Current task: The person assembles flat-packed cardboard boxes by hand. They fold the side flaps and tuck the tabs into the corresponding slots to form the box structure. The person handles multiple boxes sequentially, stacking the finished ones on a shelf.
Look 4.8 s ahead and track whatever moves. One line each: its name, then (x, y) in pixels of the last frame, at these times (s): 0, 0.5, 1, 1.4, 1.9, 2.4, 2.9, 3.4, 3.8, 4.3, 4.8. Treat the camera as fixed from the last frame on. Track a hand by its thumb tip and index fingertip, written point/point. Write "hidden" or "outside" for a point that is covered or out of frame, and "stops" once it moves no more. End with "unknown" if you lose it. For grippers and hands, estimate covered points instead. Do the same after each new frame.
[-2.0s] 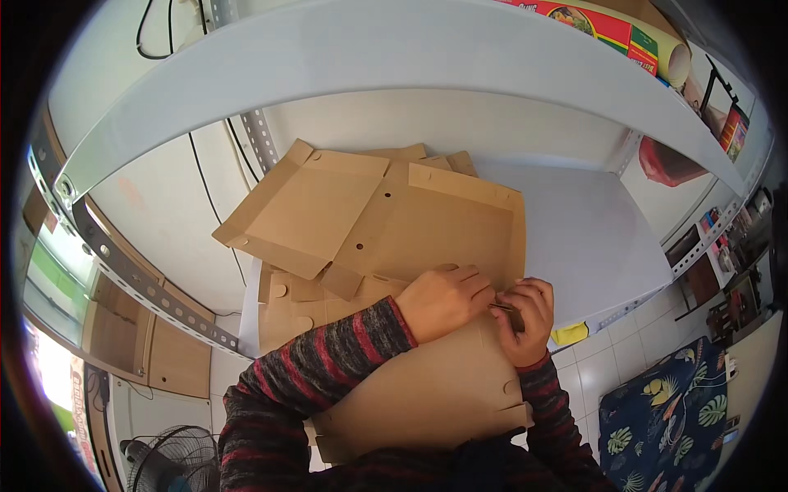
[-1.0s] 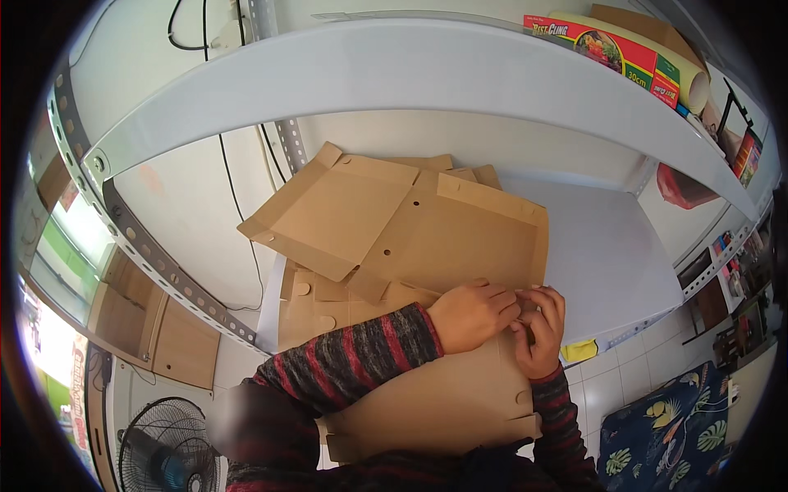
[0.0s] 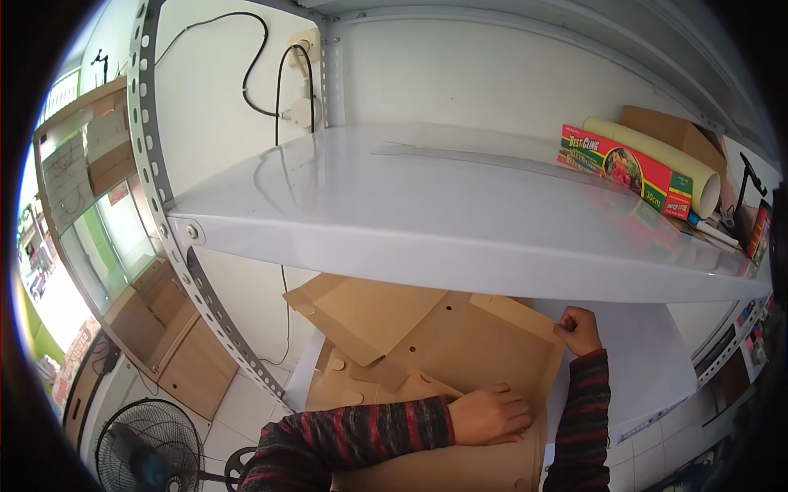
brown cardboard box with hinged lid: (430, 328) (429, 326) (428, 329) (435, 328) (449, 330) (438, 339) (438, 337) (439, 333) stops
left hand: (520, 434)/(516, 423) (524, 429)/(519, 419) (513, 402)/(519, 388) (365, 368)/(394, 354) (355, 335)/(366, 327) (384, 408)/(389, 382) (440, 387)/(453, 366) (415, 381)/(423, 378) (408, 374)/(417, 372) (426, 349)/(431, 346) (441, 354)/(440, 353)
right hand: (553, 329)/(566, 329) (554, 329)/(565, 330) (549, 349)/(559, 335) (507, 422)/(508, 414) (542, 408)/(546, 409) (550, 378)/(552, 374) (469, 405)/(473, 394) (487, 374)/(489, 372) (483, 373)/(485, 372) (489, 375)/(489, 376) (492, 379)/(496, 379)

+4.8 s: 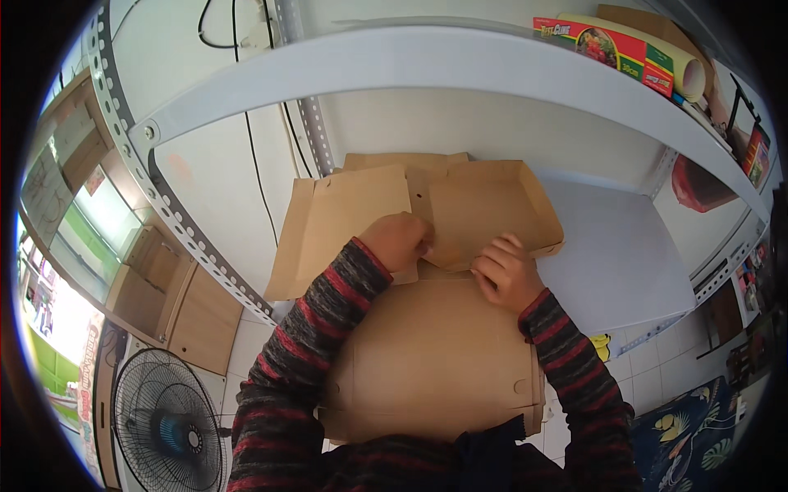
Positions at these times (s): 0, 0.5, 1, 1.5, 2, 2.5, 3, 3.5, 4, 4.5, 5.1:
brown cardboard box with hinged lid: (421, 218) (427, 213) (427, 222) (430, 212) (435, 213) stops
left hand: (422, 246)/(421, 246) (434, 273)/(448, 248) (339, 273)/(362, 248) (443, 265)/(445, 257) (445, 254)/(446, 249) (444, 253)/(444, 251) (450, 261)/(453, 257) (453, 262)/(459, 258) (456, 261)/(461, 257) (454, 266)/(454, 256) (458, 264)/(463, 257)
right hand: (479, 269)/(483, 268) (471, 265)/(467, 260) (467, 272)/(466, 268) (469, 268)/(472, 267) (469, 275)/(467, 273) (475, 272)/(473, 270) (473, 269)/(475, 270) (474, 266)/(476, 265) (479, 265)/(479, 266) (476, 259)/(479, 253) (477, 260)/(479, 260)

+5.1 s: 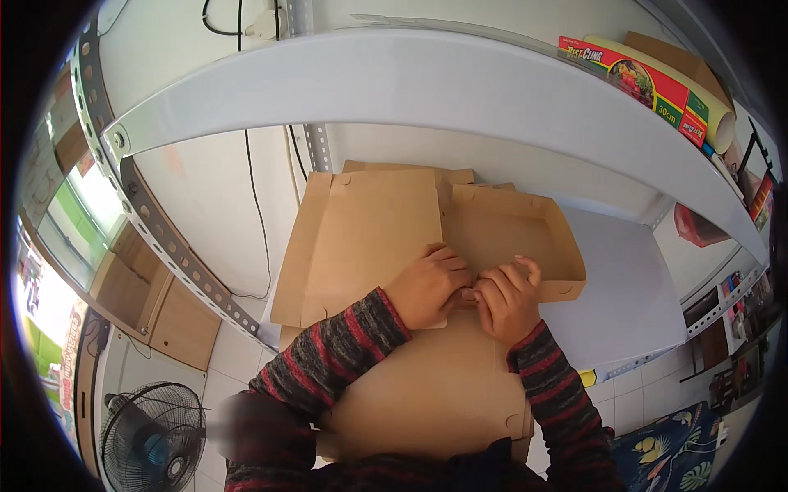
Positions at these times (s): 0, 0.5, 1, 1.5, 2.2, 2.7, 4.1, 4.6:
brown cardboard box with hinged lid: (445, 235) (443, 234) (445, 241) (486, 258) (526, 255) (472, 255) (486, 249) (487, 247)
left hand: (460, 294)/(466, 286) (461, 295)/(460, 290) (454, 311)/(453, 305) (472, 325)/(479, 303) (403, 206)/(410, 201) (439, 421)/(455, 360) (436, 308)/(435, 293) (440, 310)/(452, 303)
right hand: (480, 290)/(482, 291) (478, 291)/(482, 293) (530, 240)/(539, 196) (574, 234)/(587, 232) (612, 313)/(608, 295) (511, 342)/(516, 316) (534, 333)/(546, 308) (519, 316)/(518, 310)

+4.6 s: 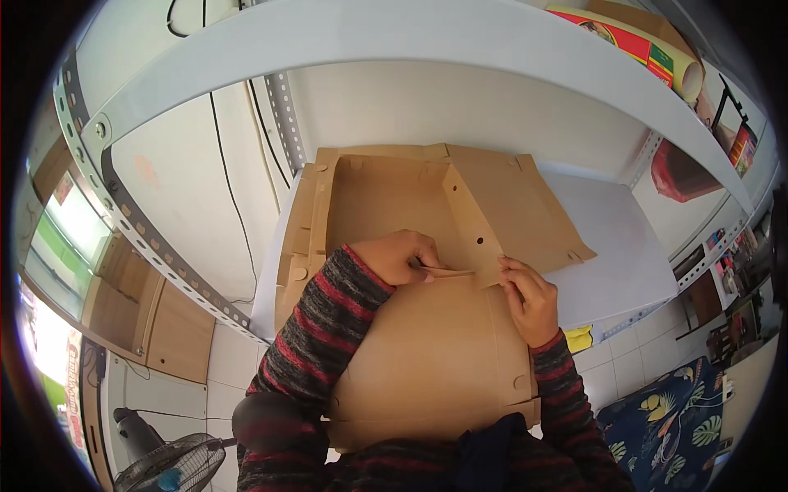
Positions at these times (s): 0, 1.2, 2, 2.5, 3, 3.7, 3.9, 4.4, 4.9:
brown cardboard box with hinged lid: (467, 214) (472, 229) (436, 206) stops
left hand: (427, 281)/(439, 273) (460, 283)/(462, 274) (429, 262)/(432, 257) (430, 258)/(434, 254) (424, 262)/(433, 257) (432, 271)/(433, 258) (438, 276)/(435, 259) (433, 267)/(431, 258) (430, 265)/(432, 259)
right hand: (507, 279)/(506, 273) (475, 301)/(480, 294) (457, 278)/(454, 275) (460, 272)/(458, 270) (454, 275)/(458, 280) (456, 274)/(456, 270) (454, 271)/(452, 259) stops

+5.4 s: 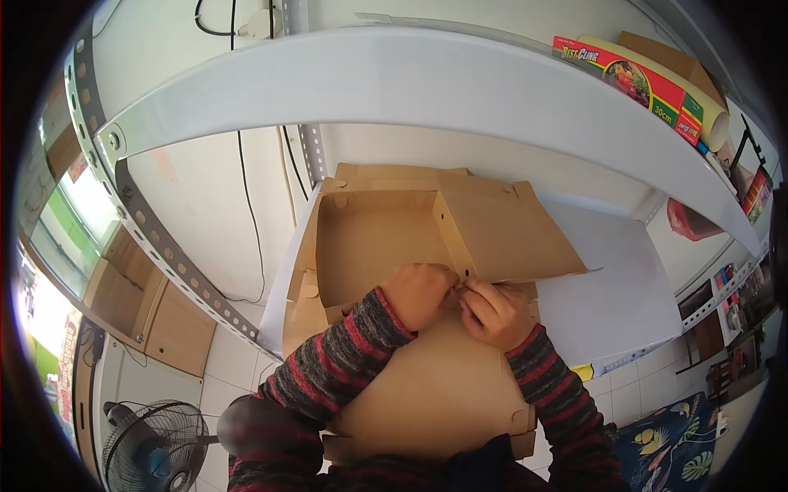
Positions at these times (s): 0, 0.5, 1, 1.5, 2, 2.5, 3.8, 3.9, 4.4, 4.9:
brown cardboard box with hinged lid: (454, 242) (447, 245) (443, 235) (437, 235) (437, 239) (432, 233) (467, 243) (467, 244) (465, 245) (438, 237)
left hand: (441, 293)/(449, 286) (421, 297)/(425, 276) (462, 283)/(468, 254) (446, 279)/(451, 247) (466, 306)/(465, 303) (485, 320)/(499, 315) (532, 315)/(533, 302) (529, 316)/(533, 308) (506, 313)/(511, 311) (513, 313)/(520, 310)
right hand: (468, 303)/(465, 293) (545, 315)/(551, 300) (519, 297)/(526, 295) (539, 349)/(547, 336) (544, 337)/(555, 325) (547, 331)/(550, 320) (535, 338)/(542, 326) (532, 339)/(536, 328) (527, 346)/(534, 339) (520, 347)/(525, 349)

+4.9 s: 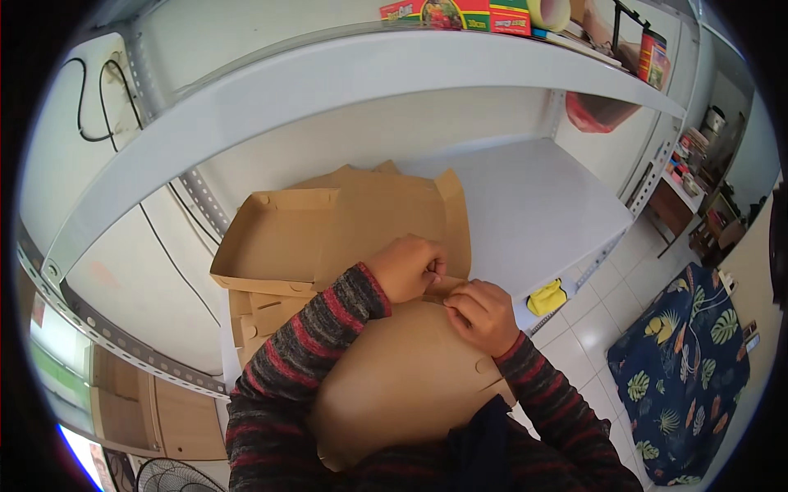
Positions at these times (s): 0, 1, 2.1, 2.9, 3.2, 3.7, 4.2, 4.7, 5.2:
left hand: (431, 275)/(435, 270) (435, 288)/(438, 280) (436, 288)/(439, 280) (434, 289)/(439, 281) (436, 286)/(442, 280) (442, 280)/(440, 280) (443, 281)/(442, 282) (441, 306)/(440, 289) (446, 294)/(435, 283)
right hand: (452, 304)/(455, 304) (455, 308)/(459, 308) (455, 309)/(458, 309) (454, 306)/(461, 308) (456, 303)/(462, 310) (455, 307)/(459, 307) (459, 302)/(462, 310) (458, 295)/(466, 289) (447, 298)/(456, 295)

